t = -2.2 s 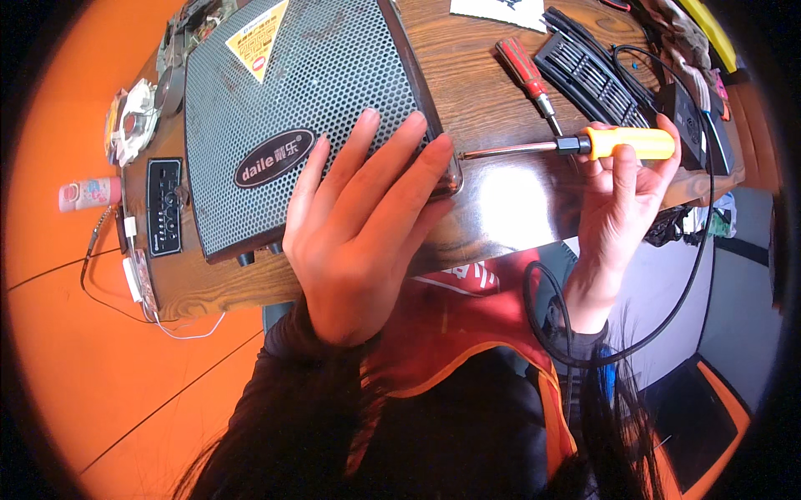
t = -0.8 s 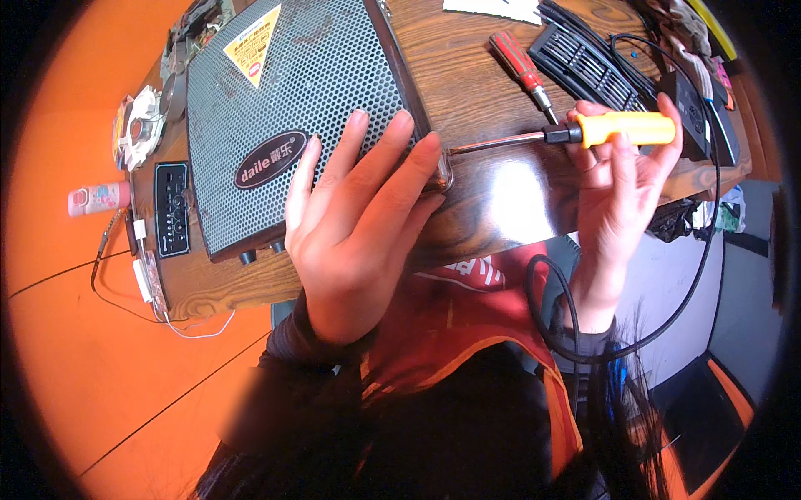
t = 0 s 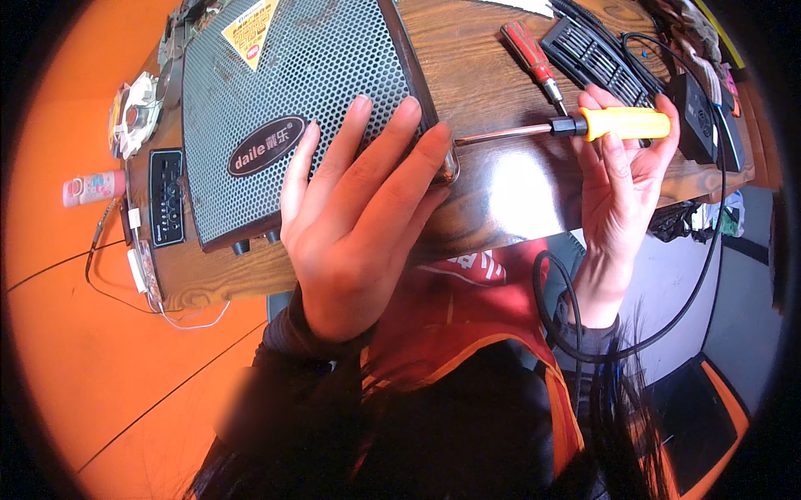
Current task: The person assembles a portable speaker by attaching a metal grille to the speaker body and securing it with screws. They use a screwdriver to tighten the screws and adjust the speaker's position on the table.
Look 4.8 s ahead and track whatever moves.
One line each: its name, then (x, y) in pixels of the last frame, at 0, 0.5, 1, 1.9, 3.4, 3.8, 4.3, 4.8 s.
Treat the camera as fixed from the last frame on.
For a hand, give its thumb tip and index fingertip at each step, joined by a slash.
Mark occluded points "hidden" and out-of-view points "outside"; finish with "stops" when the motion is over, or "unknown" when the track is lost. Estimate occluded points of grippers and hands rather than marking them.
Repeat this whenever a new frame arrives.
yellow-handled screwdriver: (586, 124) (585, 131) (592, 125) (585, 133) (584, 147) (573, 138) (558, 126) (581, 145)
right hand: (607, 130)/(648, 97) (615, 131)/(658, 97) (635, 138)/(673, 92) (611, 145)/(655, 104) (606, 163)/(650, 132) unknown

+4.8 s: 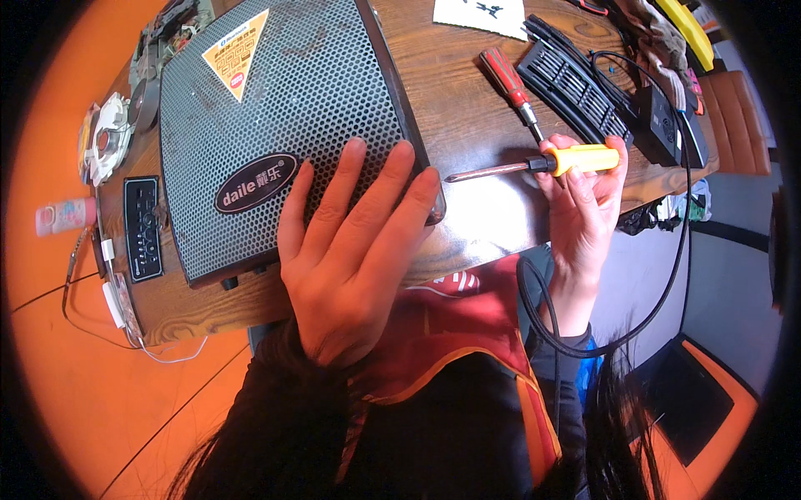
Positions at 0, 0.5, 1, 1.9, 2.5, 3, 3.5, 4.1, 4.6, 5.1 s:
yellow-handled screwdriver: (553, 162) (538, 163) (536, 161) (616, 173) (633, 157) (628, 156) (623, 165) (629, 176) (565, 296) (548, 291)
portable speaker with metal grille: (280, 131) (275, 131) (270, 130) (297, 98) stops
chrome corner protector: hidden hidden hidden (159, 238) (193, 200) (189, 209) stops
small silver screw: hidden hidden hidden hidden hidden hidden (190, 198) (261, 294) (322, 297) (328, 293)
left hand: (405, 227)/(418, 176) (390, 227)/(405, 173) (386, 227)/(399, 171) (247, 251)/(167, 244) (193, 204)/(191, 189) (194, 210)/(193, 199) (190, 205)/(184, 199) (241, 291)/(243, 292) (285, 284)/(327, 294) (301, 291)/(322, 296)
right hand: (573, 172)/(609, 131) (560, 173)/(592, 130) (561, 173)/(598, 129) (622, 190)/(644, 175) (637, 173)/(644, 156) (631, 180)/(639, 159) (630, 183)/(643, 167) (635, 205)/(650, 173) (555, 349)/(660, 307) (542, 336)/(637, 306)

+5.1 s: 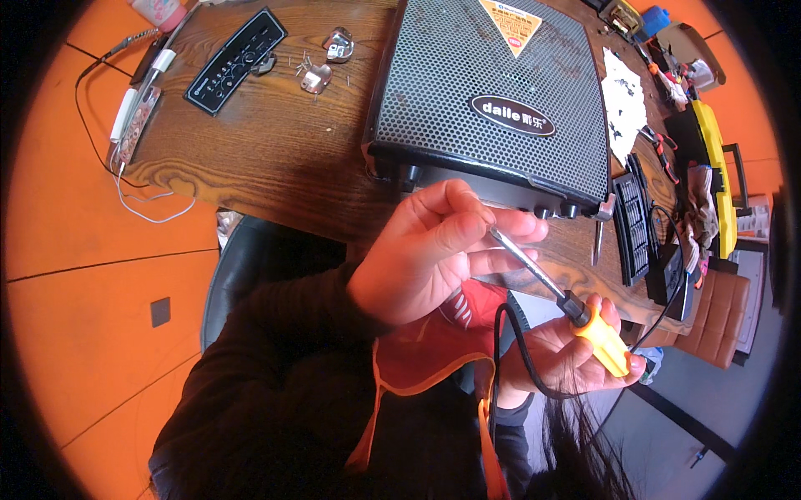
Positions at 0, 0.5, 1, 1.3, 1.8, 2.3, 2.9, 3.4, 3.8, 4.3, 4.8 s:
yellow-handled screwdriver: (587, 322) (538, 319) (600, 267) (597, 262) (594, 278) (579, 302) (568, 307) (556, 309) (553, 306) (546, 306) (555, 308)
portable speaker with metal grille: (498, 90) (498, 90) (498, 90) (518, 77) (516, 76) (516, 74) (496, 73) (499, 69) (496, 72) stops
small silver screw: (488, 226) (424, 213) (589, 182) (587, 176) (589, 183) (577, 211) (562, 196) (563, 200) hidden hidden hidden
left hand: (464, 210)/(475, 226) (329, 207)/(438, 154) (564, 196)/(598, 207) (564, 185)/(593, 192) (562, 184)/(590, 191) (562, 186)/(592, 195) (560, 190)/(592, 201) (562, 193)/(594, 205) (566, 199)/(593, 205) (573, 204)/(594, 210) (573, 206)/(596, 211)
right hand: (579, 350)/(635, 358) (528, 324)/(597, 343) (597, 285)/(619, 306) (592, 280)/(615, 303) (590, 296)/(609, 317) (566, 302)/(602, 346) (557, 331)/(579, 352) (534, 347)/(567, 354) (546, 349)/(551, 340) (528, 333)/(547, 332) (526, 331)/(554, 322)

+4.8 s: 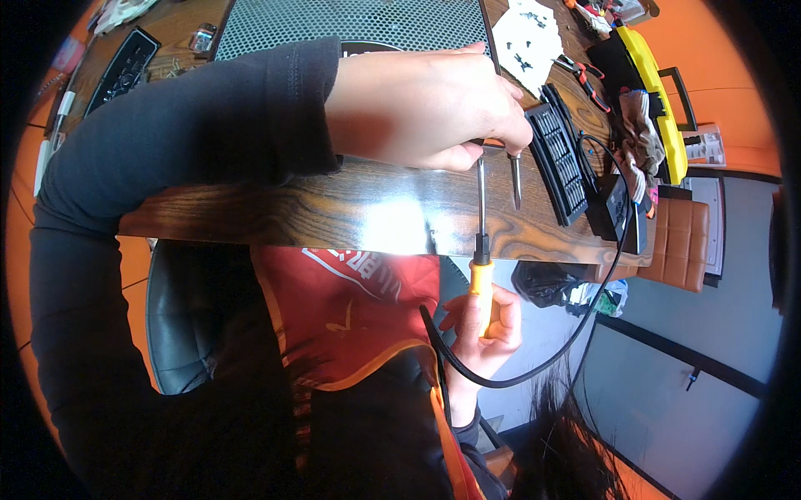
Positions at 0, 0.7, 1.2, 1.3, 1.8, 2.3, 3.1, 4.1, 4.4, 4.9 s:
yellow-handled screwdriver: (482, 265) (480, 265) (478, 264) (473, 264) (469, 263) (466, 262) (473, 263) (468, 269) (470, 258) (461, 261)
portable speaker with metal grille: (357, 25) (357, 28) (356, 29) (356, 28) (356, 27) (356, 27) (354, 27) (363, 43) (360, 43) (354, 47)
right hand: (454, 295)/(484, 280) (476, 284)/(493, 268) (470, 280)/(470, 267) (460, 282)/(466, 264) (468, 271)/(472, 240) (481, 265)/(465, 240) (485, 260)/(472, 235) (455, 291)/(479, 270) (456, 278)/(480, 259) (450, 279)/(474, 259)

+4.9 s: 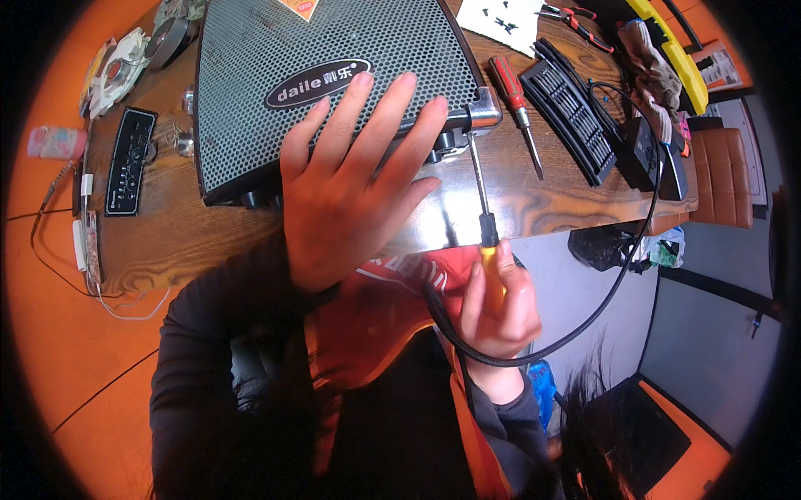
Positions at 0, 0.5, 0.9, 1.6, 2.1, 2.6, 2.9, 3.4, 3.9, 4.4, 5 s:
yellow-handled screwdriver: (489, 247) (500, 244) (570, 232) (568, 196) (569, 200) (567, 195) (562, 197) (558, 202) (563, 198) (529, 137) (377, 73)
portable speaker with metal grille: (323, 69) (318, 63) (318, 63) (318, 63) (318, 63) (318, 63) (318, 63) (318, 63) (318, 63) (318, 63) (326, 29)
chrome corner protector: (184, 144) (184, 144) (184, 144) (184, 144) (191, 145) (163, 199) (197, 205) (207, 199) (201, 190) (211, 178) (231, 127)
left hand: (406, 175)/(434, 109) (413, 184)/(444, 122) (214, 202)/(209, 186) (189, 133)/(186, 129) (203, 128)/(197, 130) (210, 181)/(197, 185) (255, 206)/(225, 194) (254, 196)/(233, 180) (246, 185)/(227, 168) (248, 178)/(227, 152) (256, 137)/(240, 104)
right hand: (483, 267)/(501, 243) (525, 264)/(503, 247) (582, 228)/(568, 205) (572, 204)/(551, 181) (572, 203)/(551, 180) (580, 210)/(555, 184) (574, 211)/(550, 191) (571, 216)/(549, 198) (574, 212)/(559, 185) (519, 166)/(550, 120) (377, 105)/(384, 59)

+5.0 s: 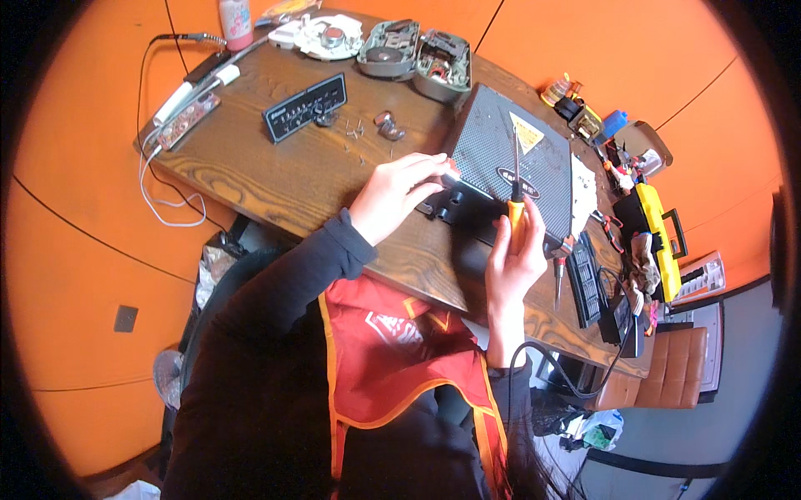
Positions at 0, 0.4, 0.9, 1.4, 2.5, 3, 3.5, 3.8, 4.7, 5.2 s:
yellow-handled screwdriver: (516, 205) (534, 197) (600, 213) (550, 190) (481, 245) (450, 267) (448, 269) (445, 274) stops
portable speaker with metal grille: (511, 165) (526, 158) (528, 162) (521, 154) (510, 166) stops
chrome corner protector: (448, 171) (467, 164) (472, 177) (483, 184) (476, 168) stops
left hand: (438, 187)/(447, 162) (457, 177)/(466, 157) (461, 188)/(473, 175) (465, 195)/(481, 172) (368, 170)/(370, 164) (388, 192)/(399, 197) (391, 195)/(393, 201) (392, 199)/(394, 208) (401, 188)/(406, 208) (415, 188)/(422, 184)
right hand: (503, 221)/(525, 200) (524, 209)/(542, 187) (589, 220)/(601, 215) (534, 200)/(561, 183) (474, 258)/(487, 225) (448, 287)/(460, 261) (447, 289)/(460, 266) (444, 289)/(454, 269) (440, 294)/(452, 271) (444, 287)/(449, 266)

